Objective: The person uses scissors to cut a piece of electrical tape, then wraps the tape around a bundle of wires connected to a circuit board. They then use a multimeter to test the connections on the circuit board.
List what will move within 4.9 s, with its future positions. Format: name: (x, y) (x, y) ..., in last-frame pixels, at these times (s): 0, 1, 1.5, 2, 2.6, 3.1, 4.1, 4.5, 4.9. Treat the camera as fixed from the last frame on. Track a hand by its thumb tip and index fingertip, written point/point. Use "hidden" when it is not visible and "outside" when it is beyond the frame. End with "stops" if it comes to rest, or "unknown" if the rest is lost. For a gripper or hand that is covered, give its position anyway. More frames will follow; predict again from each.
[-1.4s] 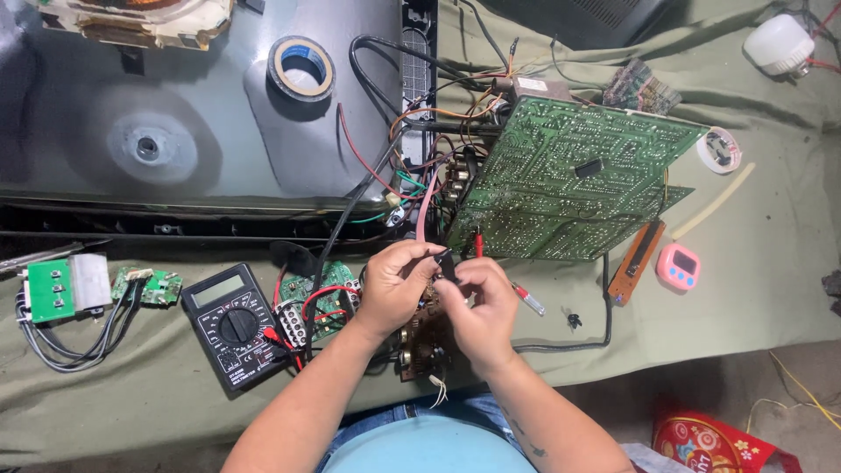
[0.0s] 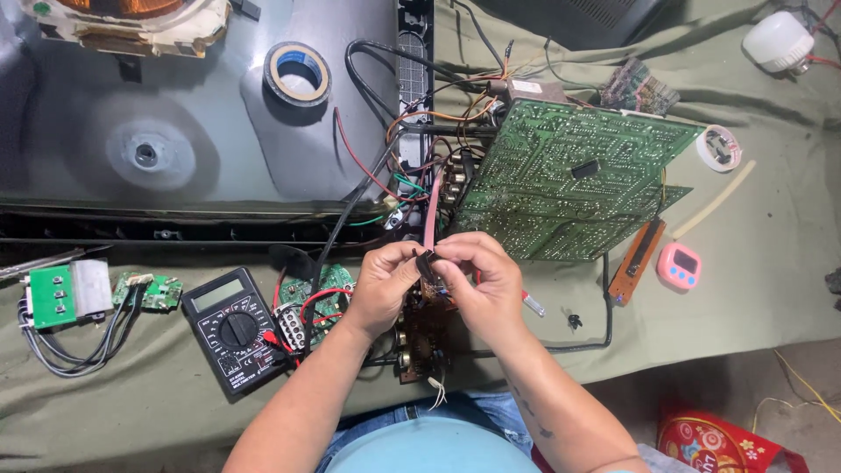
piece of black electrical tape: (428, 265) (414, 270) (409, 262) (408, 263) (428, 246) (426, 248) (432, 247) (440, 252) (438, 261)
pink ribbon wire bundle: (431, 218) (433, 220) (432, 220) (429, 219) (428, 210) (427, 211) (415, 215) stops
left hand: (427, 256)/(433, 262) (426, 269)/(420, 263) (422, 268)/(421, 262) (425, 270)/(420, 263) (438, 269)/(432, 264) (437, 264)/(434, 265) (432, 257)/(427, 262) (431, 261)/(431, 261) (423, 256)/(429, 256)
right hand: (436, 261)/(438, 252) (439, 266)/(429, 263) (427, 270)/(424, 263) (424, 269)/(424, 262) (438, 254)/(444, 259) (437, 258)/(443, 262) (466, 255)/(464, 255) (443, 267)/(441, 239) (441, 276)/(436, 276)

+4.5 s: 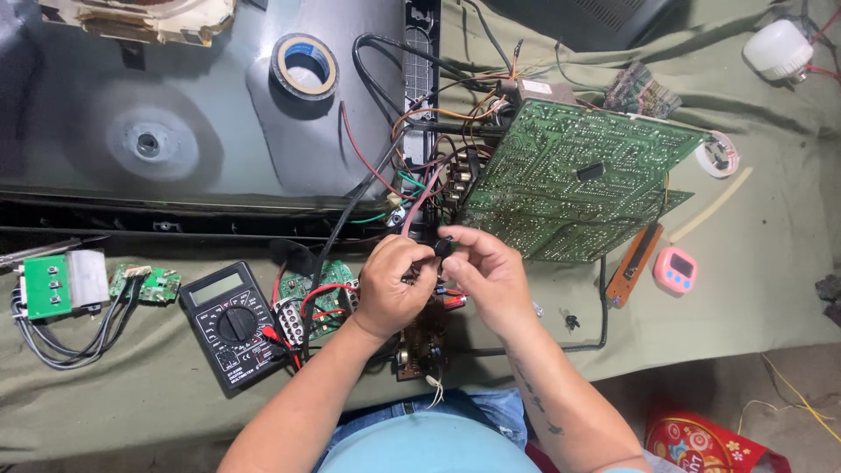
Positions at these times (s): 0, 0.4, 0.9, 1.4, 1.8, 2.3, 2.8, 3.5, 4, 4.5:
piece of black electrical tape: (443, 248) (441, 257) (437, 253) (438, 253) (439, 252) (440, 251) (434, 254) (449, 257) (453, 266) (464, 273)
pink ribbon wire bundle: (415, 210) (414, 212) (415, 210) (416, 209) (417, 209) (418, 208) (425, 210) (437, 212) stops
left hand: (435, 257)/(434, 257) (426, 252)/(432, 252) (424, 249)/(428, 250) (423, 248)/(429, 251) (423, 252)/(430, 252) (424, 247)/(430, 247) (419, 248)/(426, 247) (440, 264)/(436, 257) (448, 274)/(446, 275) (456, 281)/(452, 280)
right hand: (446, 263)/(445, 235) (444, 273)/(439, 272) (444, 264)/(447, 263) (440, 258)/(441, 257) (443, 255)/(444, 257) (440, 260)/(443, 263) (435, 263)/(438, 267) (444, 255)/(452, 261) (451, 259)/(455, 252) (480, 278)/(475, 278)

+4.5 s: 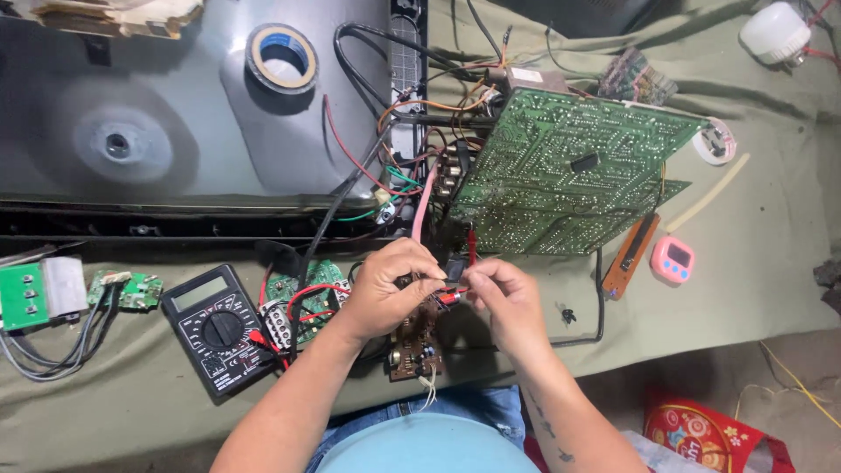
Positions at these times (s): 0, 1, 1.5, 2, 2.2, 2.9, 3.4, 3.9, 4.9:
piece of black electrical tape: (455, 271) (467, 271) (465, 273) (472, 264) (492, 248) (528, 214) (510, 143) (512, 159) (476, 189)
pink ribbon wire bundle: (422, 210) (424, 216) (422, 210) (418, 202) (425, 183) (459, 154) (456, 132) (457, 122) (452, 156)
left hand: (445, 280)/(441, 279) (449, 283)/(449, 283) (446, 277)/(444, 278) (451, 266)/(452, 264) (462, 253)/(465, 250) (496, 219)/(500, 222) (488, 171)/(474, 186) (483, 166)/(492, 157) (458, 201)/(461, 195)
right hand: (472, 275)/(466, 275) (468, 275)/(473, 289) (466, 279)/(467, 288) (469, 278)/(467, 274) (483, 261)/(479, 255) (541, 218)/(527, 210) (554, 180)/(528, 156) (541, 209)/(539, 161) (463, 279)/(468, 274)

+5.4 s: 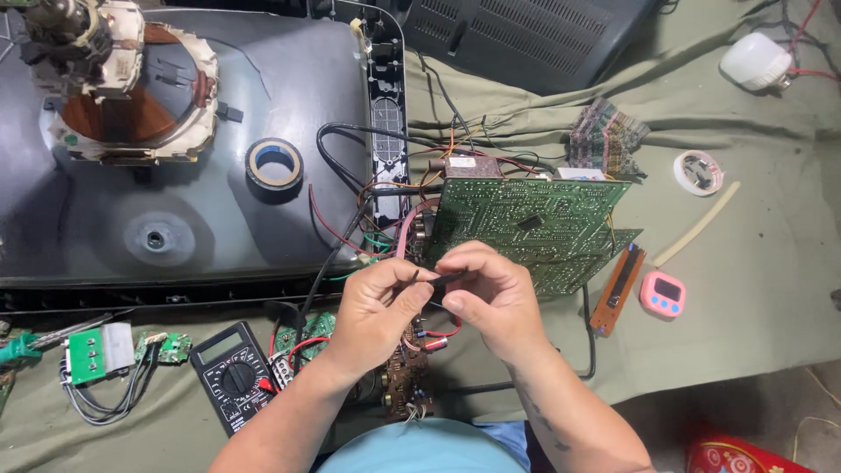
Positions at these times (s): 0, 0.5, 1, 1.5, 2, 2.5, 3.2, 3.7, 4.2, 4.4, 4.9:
piece of black electrical tape: (447, 279) (438, 280) (437, 286) (453, 295) (468, 298) (474, 312) (471, 308) (472, 305) (472, 306) (478, 311) (483, 313)
left hand: (433, 283)/(437, 277) (432, 281)/(432, 277) (428, 288)/(429, 289) (436, 306)/(433, 309) (450, 306)/(450, 311) (452, 308)/(449, 312) (446, 308)/(452, 318) (450, 315)/(456, 321) stops
right hand: (446, 295)/(445, 262) (444, 283)/(446, 274) (433, 296)/(438, 281) (445, 280)/(448, 272) (476, 323)/(474, 311) (465, 320)/(465, 310) (478, 307)/(471, 308) (477, 299)/(474, 312) (479, 300)/(482, 327) (488, 296)/(482, 329) (480, 330)/(478, 323)

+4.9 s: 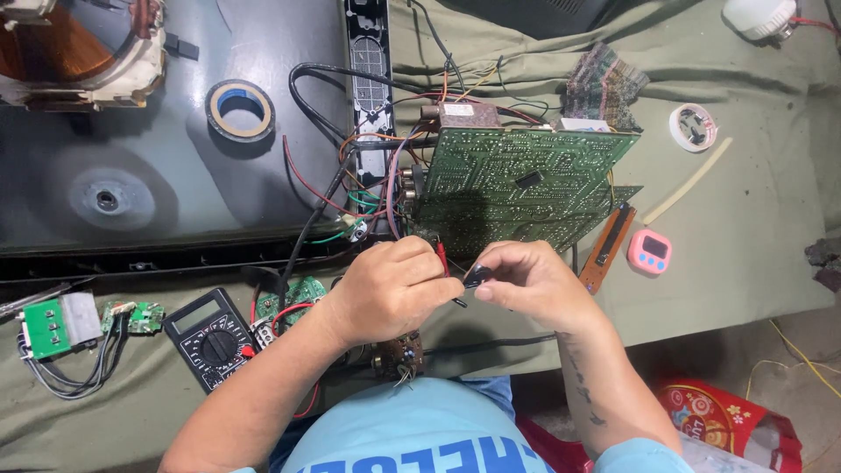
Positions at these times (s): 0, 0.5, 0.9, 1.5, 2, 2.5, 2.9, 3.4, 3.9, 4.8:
piece of black electrical tape: (477, 276) (476, 272) (476, 272) (481, 281) (475, 286) (453, 264) (451, 254) (451, 258) stops
left hand: (448, 283)/(453, 289) (454, 281)/(459, 283) (457, 285)/(459, 279) (460, 279)/(455, 278) (460, 279)/(453, 283) (445, 265)/(447, 269) (439, 249)/(441, 251) (437, 256)/(436, 258) (436, 258)/(434, 262) (438, 271)/(433, 276)
right hand: (474, 293)/(471, 286) (472, 291)/(471, 287) (469, 282)/(468, 280) (468, 281)/(468, 279) (479, 278)/(468, 273) (461, 273)/(453, 269) (459, 250)/(455, 227) (453, 262)/(452, 257) (439, 264)/(448, 259) (473, 260)/(460, 260)

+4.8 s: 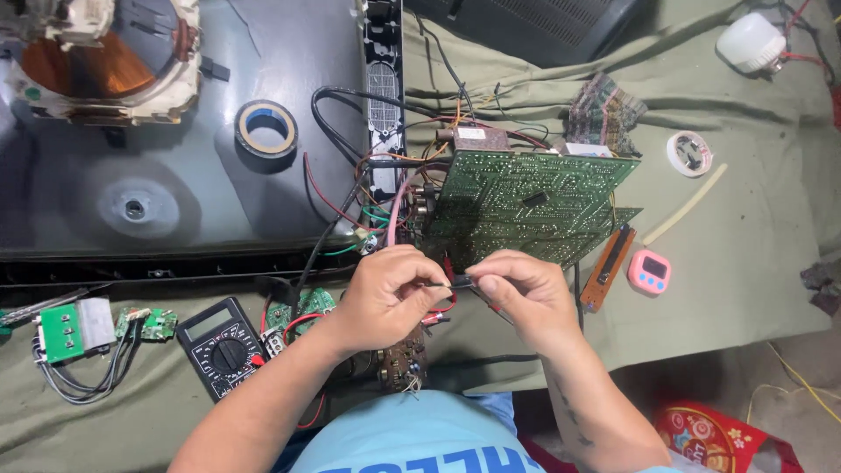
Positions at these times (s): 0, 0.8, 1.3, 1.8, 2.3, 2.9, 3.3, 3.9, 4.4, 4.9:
piece of black electrical tape: (461, 280) (468, 287) (469, 286) (473, 285) (477, 298) (473, 289) (471, 296) (468, 295) (450, 275) (444, 282)
pink ribbon wire bundle: (393, 218) (401, 223) (408, 226) stops
left hand: (452, 286)/(447, 291) (461, 287)/(457, 291) (461, 289)/(463, 292) (457, 284)/(457, 287) (471, 292)/(469, 298) (466, 289)/(465, 296) (465, 297)/(466, 301) (457, 294)/(456, 297) (436, 261)/(436, 268) (435, 272)/(433, 278)
right hand: (484, 277)/(471, 277) (473, 297)/(468, 290) (479, 289)/(470, 292) (481, 282)/(488, 253) (489, 289)/(473, 291) (473, 291)/(472, 289) (472, 298)/(469, 296) (468, 292)/(467, 295) (461, 287)/(468, 268) (445, 288)/(446, 273)

